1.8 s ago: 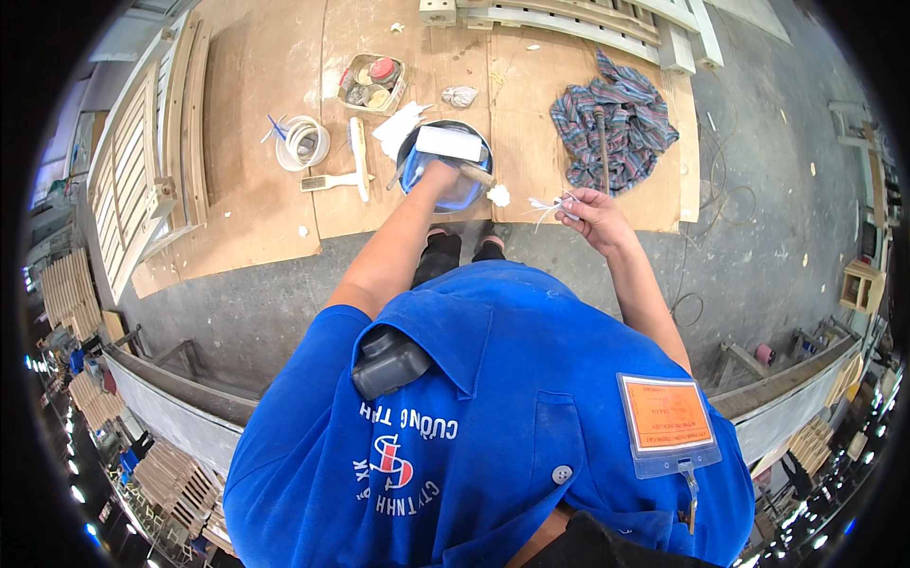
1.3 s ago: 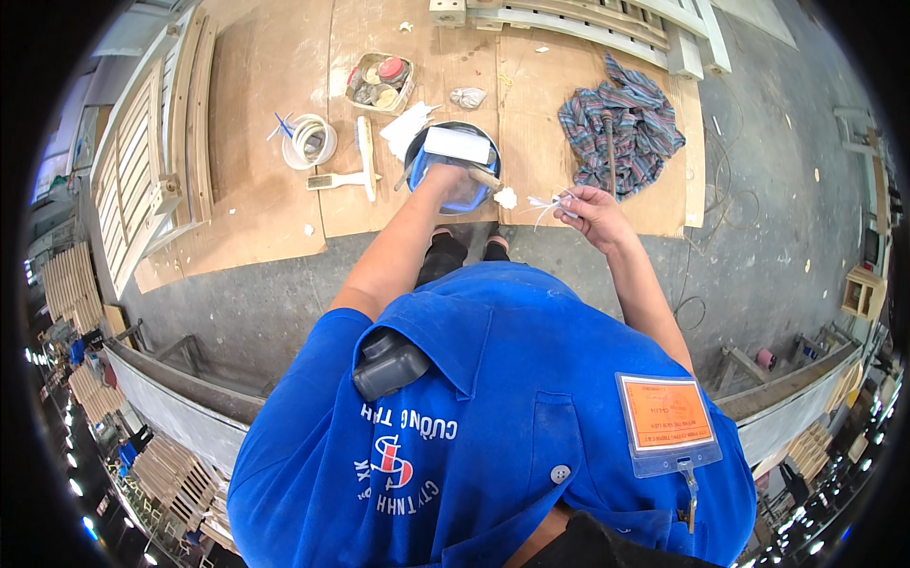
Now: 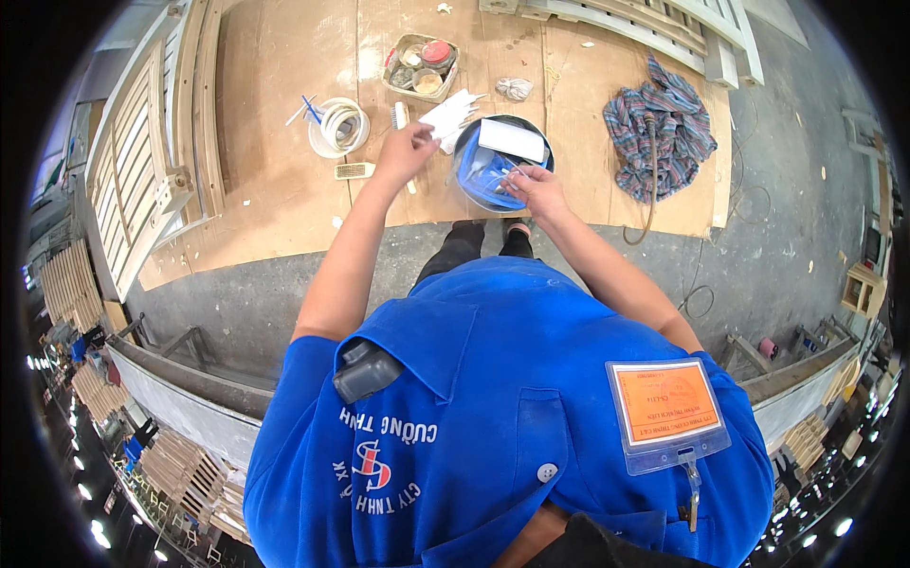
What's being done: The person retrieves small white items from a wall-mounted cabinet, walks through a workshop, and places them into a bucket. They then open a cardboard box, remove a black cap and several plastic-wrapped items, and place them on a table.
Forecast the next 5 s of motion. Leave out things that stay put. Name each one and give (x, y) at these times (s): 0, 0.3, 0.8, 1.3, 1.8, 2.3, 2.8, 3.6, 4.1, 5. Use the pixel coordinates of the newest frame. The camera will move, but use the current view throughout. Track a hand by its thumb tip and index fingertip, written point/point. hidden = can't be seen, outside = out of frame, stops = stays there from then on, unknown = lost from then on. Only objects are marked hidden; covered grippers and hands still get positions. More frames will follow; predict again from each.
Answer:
bunch of thin white nozzle tips: (509, 175) (490, 174) (505, 182) (505, 182) (505, 182) hidden hidden hidden hidden hidden
small white glue bottle: (449, 132) (449, 132) (449, 132) (449, 132) (438, 134) (426, 136) (430, 173) (570, 186) (583, 180) (607, 198)
left hand: (437, 142)/(432, 129) (450, 195)/(449, 180) (469, 181)/(467, 169) (448, 137)/(452, 112) (449, 147)/(456, 113) (431, 149)/(420, 123) (444, 183)/(437, 163) (466, 120)/(481, 107) (452, 124)/(446, 104) (435, 125)/(432, 117)
right hand: (510, 175)/(512, 172) (504, 190)/(498, 169) (540, 182)/(543, 169) (547, 189)/(553, 171) (545, 180)/(554, 148) (494, 181)/(489, 175) (497, 170)/(495, 164) (590, 190)/(586, 186) (599, 184)/(595, 182) (617, 184)/(609, 190)

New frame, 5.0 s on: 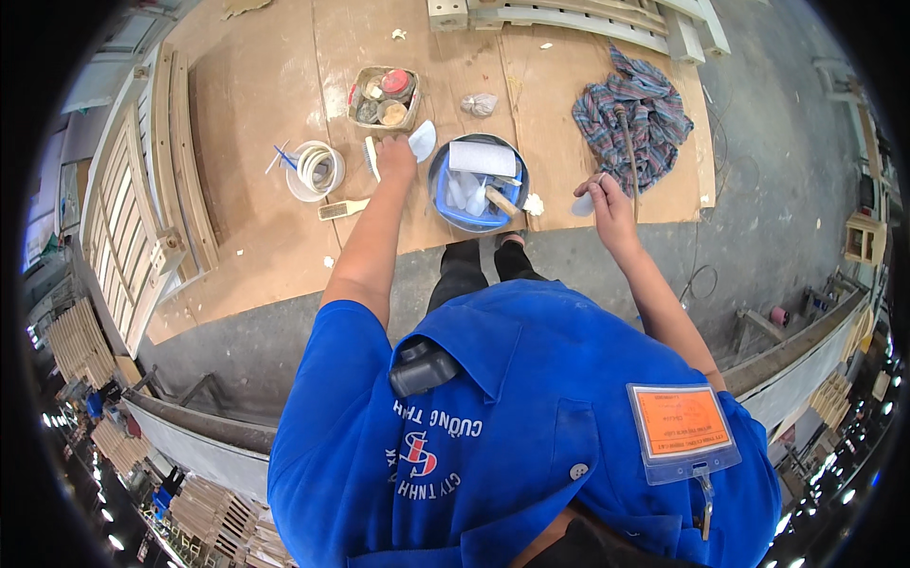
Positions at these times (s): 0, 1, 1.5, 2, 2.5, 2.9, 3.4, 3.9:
small white glue bottle: (583, 203) (594, 200) (558, 190) hidden hidden hidden hidden (562, 204)
pair of small white glue bottles: (422, 141) (466, 196) stops
cream long-handled scrub brush: (373, 159) (373, 159) (382, 182) (389, 160) (440, 120) (442, 144) stops
left hand: (408, 152)/(405, 145) (413, 150)/(403, 148) (383, 188)/(395, 187) (394, 171)/(409, 162) (447, 140)/(436, 120) (436, 157)/(430, 144) (407, 175)/(400, 160) (360, 202)/(362, 188)
right hand: (592, 186)/(586, 193) (588, 175)/(584, 182) (551, 171)/(548, 179) (551, 165)/(549, 170) (581, 177)/(578, 184) (585, 176)/(581, 184) (576, 175)/(573, 182) (547, 176)/(545, 185)

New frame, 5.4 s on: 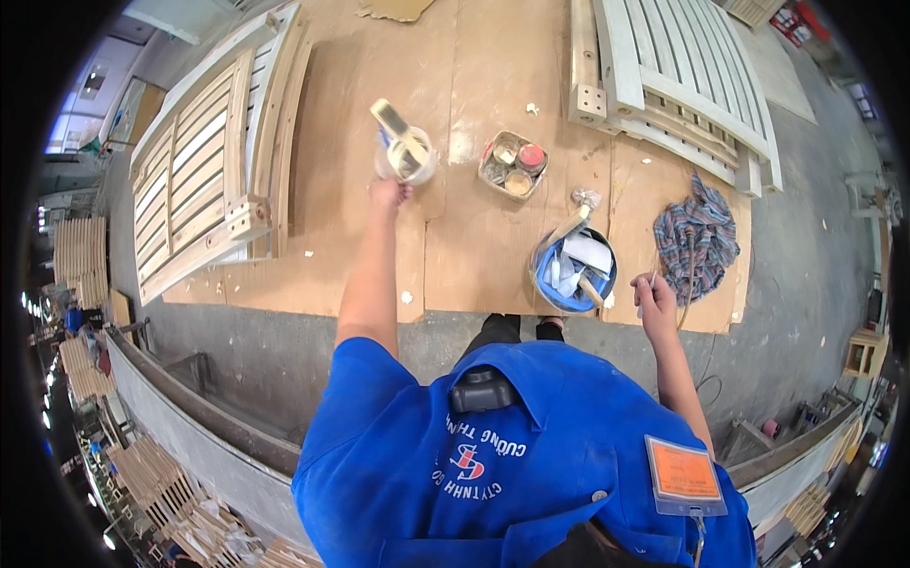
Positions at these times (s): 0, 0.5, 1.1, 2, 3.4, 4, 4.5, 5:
small white glue bottle: hidden hidden hidden hidden (631, 470) (724, 416) (756, 408) (749, 357)
flat wooden wire brush: (398, 129) (350, 112) (355, 123) hidden hidden hidden hidden hidden
round white tub with tape rolls: (407, 158) (327, 151) stops
square tub of small jars: (512, 166) (512, 166) (513, 162) (354, 106) hidden hidden hidden hidden
left hand: (397, 182)/(401, 179) (332, 165)/(333, 161) (482, 164)/(476, 166) (370, 142)/(364, 138) (628, 471)/(628, 466) (721, 421)/(720, 418) (754, 413)/(753, 409) (749, 362)/(748, 356)
right hand: (639, 278)/(633, 286) (646, 300)/(639, 307) (638, 285)/(631, 290) (575, 273)/(567, 268) (645, 474)/(646, 467) (680, 496)/(678, 491) (708, 482)/(704, 480) (745, 436)/(740, 436)

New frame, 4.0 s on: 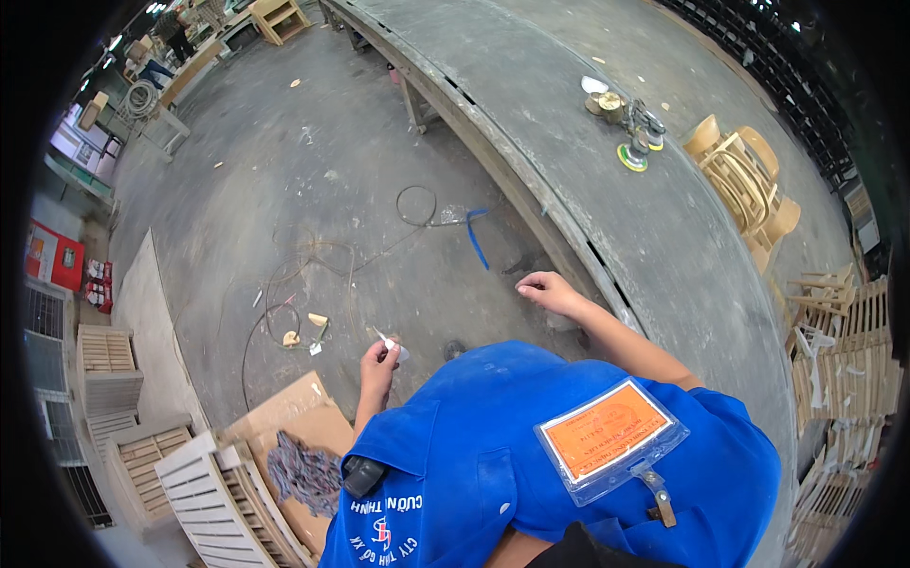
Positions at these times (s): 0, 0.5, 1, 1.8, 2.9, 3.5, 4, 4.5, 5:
small white glue bottle: (391, 346) (354, 262) (330, 309) (266, 324) (180, 447) (220, 494) (213, 478) (199, 481) outside
left hand: (398, 347)/(397, 341) (361, 260)/(359, 258) (333, 304)/(331, 307) (266, 316)/(269, 325) (177, 443)/(182, 447) (217, 496)/(223, 496) (213, 482)/(218, 480) (201, 487)/(205, 482) outside
right hand: (520, 293)/(518, 290) (482, 204)/(486, 206) (403, 186)/(409, 186) (312, 163)/(315, 161) (182, 284)/(184, 280) (146, 414)/(147, 412) (158, 466)/(159, 466) (181, 514)/(183, 513) (200, 546)/(201, 543)

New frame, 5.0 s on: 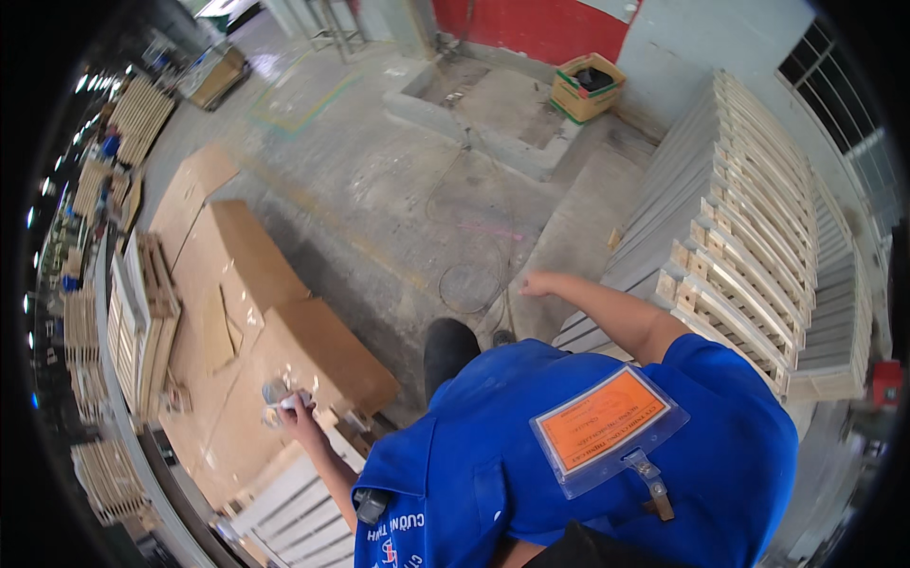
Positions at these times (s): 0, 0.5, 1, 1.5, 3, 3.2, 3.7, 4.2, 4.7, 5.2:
small white glue bottle: (291, 402) (368, 185) (429, 134) (458, 143) (358, 344) (334, 353) (274, 365) (280, 379) hidden hidden
open cardboard box: (586, 88) (586, 88) (586, 88) (586, 88) (271, 195) (216, 246) (190, 311) stops
black cap: hidden (595, 79) (595, 79) (595, 79) (264, 190) (212, 246) (189, 313) (106, 230) (137, 170) (278, 217)
left hand: (296, 395)/(293, 392) (379, 184)/(379, 184) (435, 133)/(437, 137) (466, 143)/(468, 149) (356, 333)/(360, 336) (330, 344)/(334, 345) (265, 364)/(272, 363) (271, 372)/(285, 376) (281, 379)/(292, 378) (210, 300)/(190, 305)
right hand: (517, 295)/(526, 291) (571, 208)/(580, 222) (612, 131)/(611, 148) (602, 107)/(602, 118) (318, 156)/(314, 160) (250, 205)/(249, 210) (183, 279)/(168, 285) (136, 222)/(139, 230) (162, 156)/(165, 157) (278, 198)/(284, 194)

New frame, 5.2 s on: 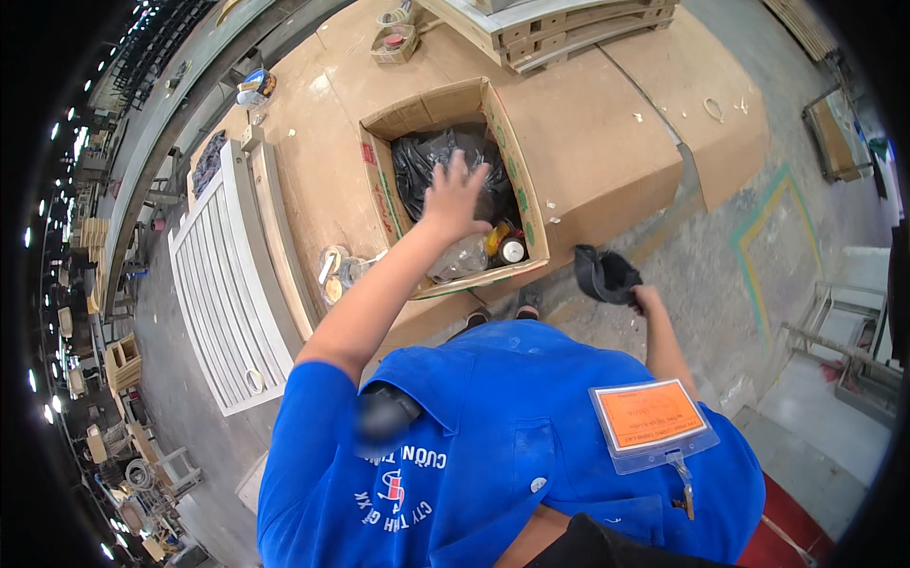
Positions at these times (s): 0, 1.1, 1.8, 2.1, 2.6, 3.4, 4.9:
black cap: (607, 275) (569, 129) stops
large black plastic bag: (434, 165) (431, 166) (457, 176) (440, 164) stops
small black plastic-wrapped bundle: hidden hidden hidden hidden (499, 187) (475, 128) (602, 223)
left hand: (472, 222)/(476, 172) (436, 145)/(405, 141) (445, 161)/(443, 136) (444, 262)/(446, 240) (500, 198)/(493, 182) (472, 135)/(474, 136) (473, 187)/(470, 163)
right hand: (630, 286)/(631, 296) (444, 173)/(428, 136) (526, 188)/(513, 164) (528, 183)/(516, 160) (520, 158)/(508, 123) (504, 157)/(501, 127) (611, 222)/(623, 194)

